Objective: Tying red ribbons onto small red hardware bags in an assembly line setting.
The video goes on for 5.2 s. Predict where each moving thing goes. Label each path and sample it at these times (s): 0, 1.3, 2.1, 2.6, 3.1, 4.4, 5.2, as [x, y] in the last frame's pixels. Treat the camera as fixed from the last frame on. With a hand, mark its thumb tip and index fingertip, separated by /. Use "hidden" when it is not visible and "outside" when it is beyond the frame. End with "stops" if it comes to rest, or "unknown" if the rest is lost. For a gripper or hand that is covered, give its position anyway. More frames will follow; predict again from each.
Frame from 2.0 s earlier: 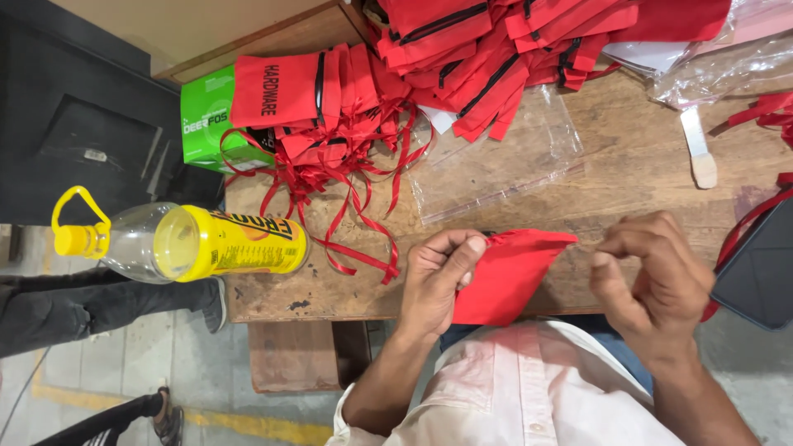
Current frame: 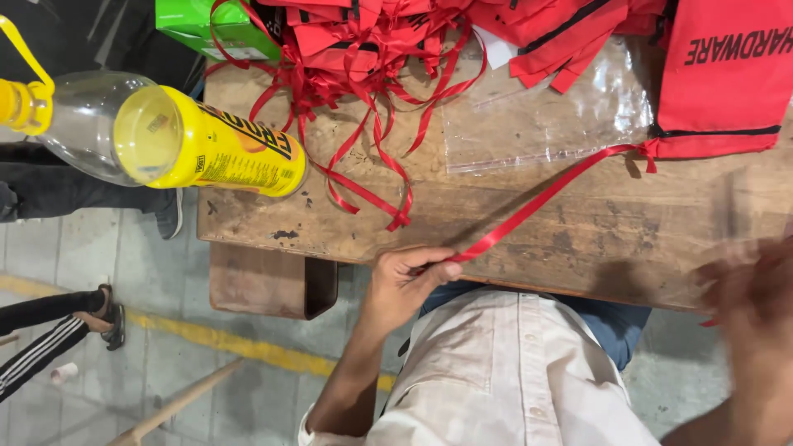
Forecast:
red HARDWARE zipper bag: [727, 68] [727, 68] [727, 68] [771, 103] outside hidden hidden
red HARDWARE zipper bag: hidden hidden hidden hidden hidden outside [548, 132]
small knife with pale handle: [736, 217] [527, 227] [612, 221] [598, 222] [598, 222] [598, 222] [607, 217]
red satin ribbon: [545, 196] [538, 180] [530, 152] [583, 133] [446, 106] hidden hidden
red satin ribbon: hidden hidden [390, 214] [442, 221] [441, 224] [450, 217] [534, 246]
left hand: [457, 271]/[458, 259] [494, 255]/[492, 253] [366, 217]/[342, 182] [417, 219]/[409, 199] [418, 220]/[411, 203] [427, 214]/[420, 195] [512, 262]/[519, 236]
right hand: [688, 289]/[694, 263] [543, 253]/[541, 246] [652, 211]/[665, 191] [785, 150]/[781, 138] outside outside [622, 233]/[630, 214]

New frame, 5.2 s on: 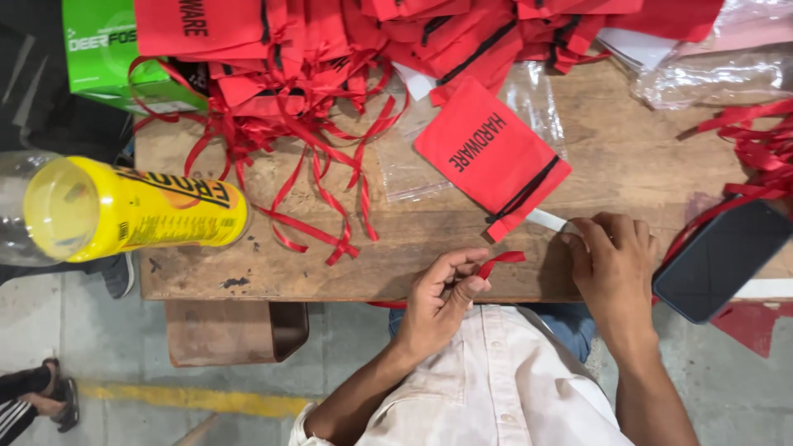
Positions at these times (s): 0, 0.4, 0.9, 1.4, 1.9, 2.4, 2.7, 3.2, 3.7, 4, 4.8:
red HARDWARE zipper bag: [492, 154] [492, 154] [501, 156] [495, 167] [493, 177] [493, 179] [494, 182] [490, 183] [488, 177] stops
small knife with pale handle: [558, 224] [646, 170] [657, 184] stops
red satin ribbon: [496, 261] [498, 242] [532, 256] [516, 281] [521, 265] [506, 271] [504, 273] [500, 273] [504, 283] [502, 303] [522, 262]
left hand: [478, 280]/[481, 254] [486, 267]/[481, 239] [502, 253]/[492, 222] [500, 246]/[509, 235] [501, 258]/[500, 241] [502, 259]/[511, 240] [509, 262]/[518, 239] [504, 262]/[510, 246] [498, 243]/[503, 235] [498, 238]/[501, 229] [503, 245]/[505, 230]
right hand: [573, 238]/[576, 220] [603, 202]/[605, 188] [555, 251]/[544, 250] [549, 239]/[537, 238] [542, 214]/[534, 210] [544, 215]/[536, 213] [542, 218]/[530, 217] [539, 221]/[527, 218] [541, 233]/[529, 237] [545, 279]/[540, 287] [525, 283]/[541, 280]

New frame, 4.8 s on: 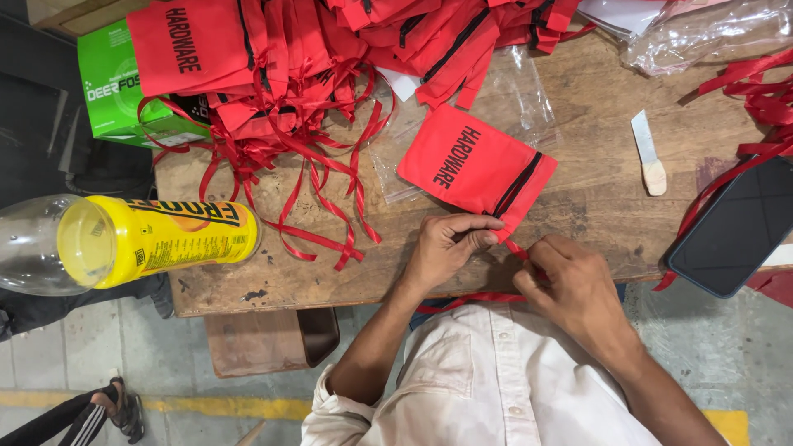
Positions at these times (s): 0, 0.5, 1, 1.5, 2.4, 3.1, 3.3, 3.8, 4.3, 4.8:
red HARDWARE zipper bag: [476, 167] [475, 168] [475, 170] [478, 170] [477, 173] [478, 169] [476, 166] [464, 165] [459, 153] [455, 151]
red satin ribbon: [515, 251] [512, 248] [506, 248] [507, 249] [482, 300] [488, 294] [497, 284] [490, 245] [502, 232] [495, 232]
left hand: [495, 237]/[498, 222] [496, 238]/[499, 223] [493, 241]/[497, 226] [497, 246]/[499, 228] [501, 247]/[498, 229] [479, 231]/[478, 221] [477, 243]/[487, 229] [503, 263]/[491, 239] [491, 275]/[500, 259] [484, 256]/[488, 236]
right hand: [521, 273]/[536, 268] [516, 274]/[533, 267] [522, 254]/[518, 257] [526, 249]/[520, 259] [518, 243]/[508, 252] [512, 247]/[520, 221] [510, 254]/[501, 221] [504, 227]/[499, 224] [532, 207]/[524, 196] [519, 215]/[508, 207]

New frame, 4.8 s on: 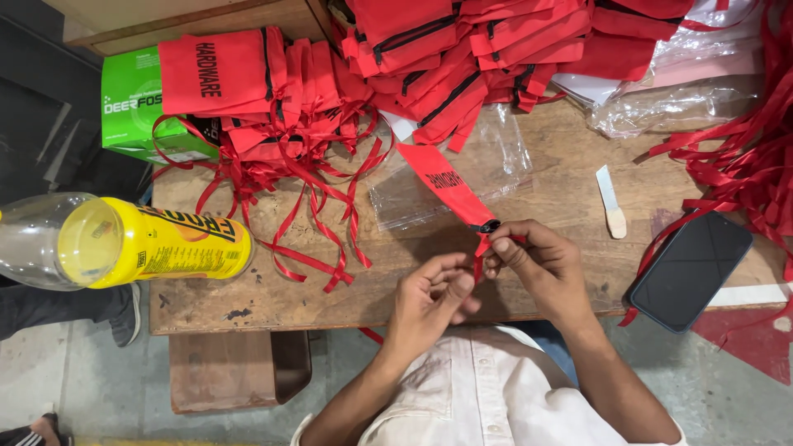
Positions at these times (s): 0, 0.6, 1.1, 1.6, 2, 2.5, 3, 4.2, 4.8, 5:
red HARDWARE zipper bag: [446, 186] [458, 225] [469, 259] [464, 299] [474, 257] [475, 270] [443, 266] [489, 273] [476, 253] [475, 257]
red satin ribbon: [480, 260] [469, 284] [340, 360] [363, 348] [374, 341] [366, 347] [355, 346] [466, 279] [464, 267] [463, 263]
left hand: [469, 281]/[472, 264] [458, 279]/[475, 276] [445, 309]/[464, 291] [474, 324]/[466, 306] [449, 317]/[449, 296] [457, 327]/[459, 309] [470, 295]/[478, 291] [449, 293]/[463, 292] [449, 279]/[463, 268] [452, 286]/[465, 271]
right hand: [501, 245]/[491, 238] [498, 275]/[500, 270] [501, 320]/[462, 310] [500, 268]/[496, 263] [518, 237]/[516, 239] [522, 259]/[508, 264] [498, 286]/[481, 267] [501, 249]/[510, 246] [478, 293]/[476, 275] [479, 290]/[477, 274]

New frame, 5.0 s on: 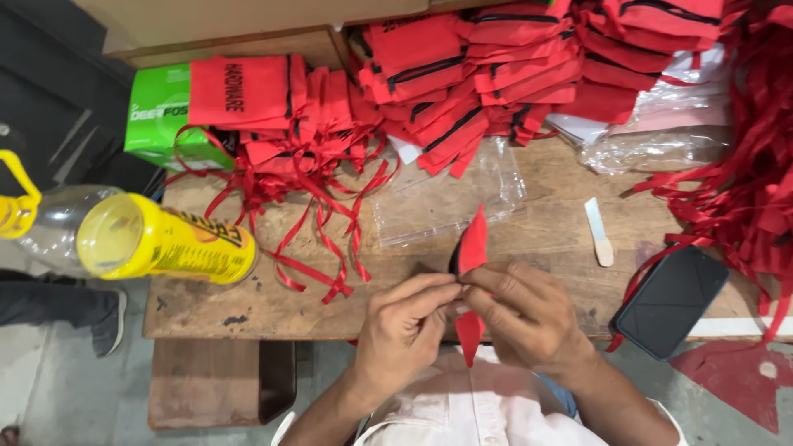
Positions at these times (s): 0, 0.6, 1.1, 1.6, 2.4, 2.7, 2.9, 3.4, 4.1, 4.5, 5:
red HARDWARE zipper bag: [471, 273] [479, 260] [459, 281] [452, 289] [462, 272] [461, 286] [469, 291] [474, 290] [469, 291] [488, 275] [484, 300]
red satin ribbon: [459, 279] [457, 267] [453, 273] [422, 290] [440, 275] [456, 283] [459, 284] [463, 282] [468, 285] [453, 289] [467, 288]
left hand: [448, 300]/[461, 286] [447, 288]/[452, 268] [449, 277]/[448, 258] [448, 285]/[449, 272] [446, 297]/[446, 281] [451, 288]/[455, 281] [446, 284]/[457, 283] [447, 282]/[458, 280] [460, 293]/[461, 287] [447, 273]/[447, 271] [463, 296]/[460, 285]
right hand: [473, 305]/[472, 287] [472, 284]/[471, 273] [465, 282]/[470, 254] [463, 298]/[454, 279] [468, 292]/[464, 276] [466, 285]/[467, 274] [468, 288]/[473, 276] [475, 289]/[479, 278] [481, 292]/[482, 280] [479, 316]/[474, 311] [496, 297]/[481, 271]

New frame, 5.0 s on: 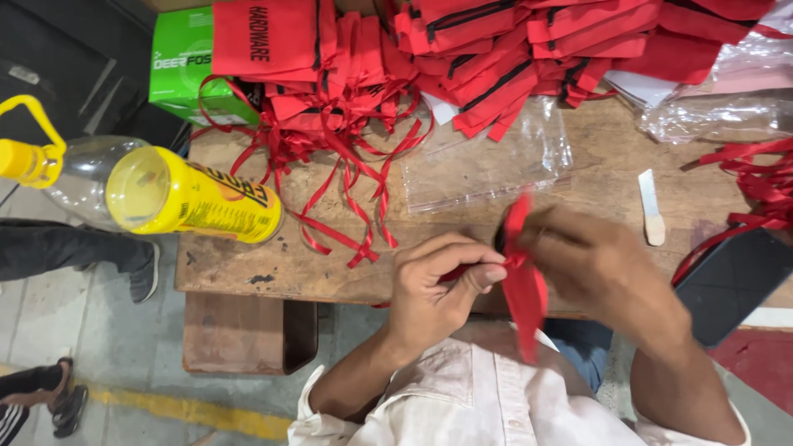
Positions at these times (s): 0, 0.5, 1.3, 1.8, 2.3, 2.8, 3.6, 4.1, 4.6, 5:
red HARDWARE zipper bag: [523, 275] [649, 57] [608, 93] [608, 93] [608, 93] [608, 93] [608, 93] [608, 93] [611, 66] [449, 147]
small knife with pale handle: [650, 208] [657, 209] [662, 210] [643, 204] [620, 237] [517, 305] [560, 257] [562, 242] stops
red satin ribbon: [506, 261] [536, 212] [511, 225] [499, 237] [505, 232] [504, 224] [458, 190] [491, 199] [505, 154] hidden
left hand: [502, 270]/[500, 257] [486, 294]/[484, 282] [450, 319]/[446, 306] [449, 329]/[448, 316] [487, 336]/[500, 312] [490, 257]/[522, 256] [471, 277]/[467, 267] [336, 274]/[301, 250] [388, 255]/[369, 233] [397, 252]/[381, 230]
right hand: [536, 272]/[522, 244] [610, 136]/[610, 127] [662, 242]/[675, 241] [646, 238]/[667, 244] [622, 272]/[631, 273] [526, 319]/[526, 299] [587, 281]/[582, 263] [585, 215]/[600, 194] [595, 142]/[592, 138] [497, 82]/[495, 90]

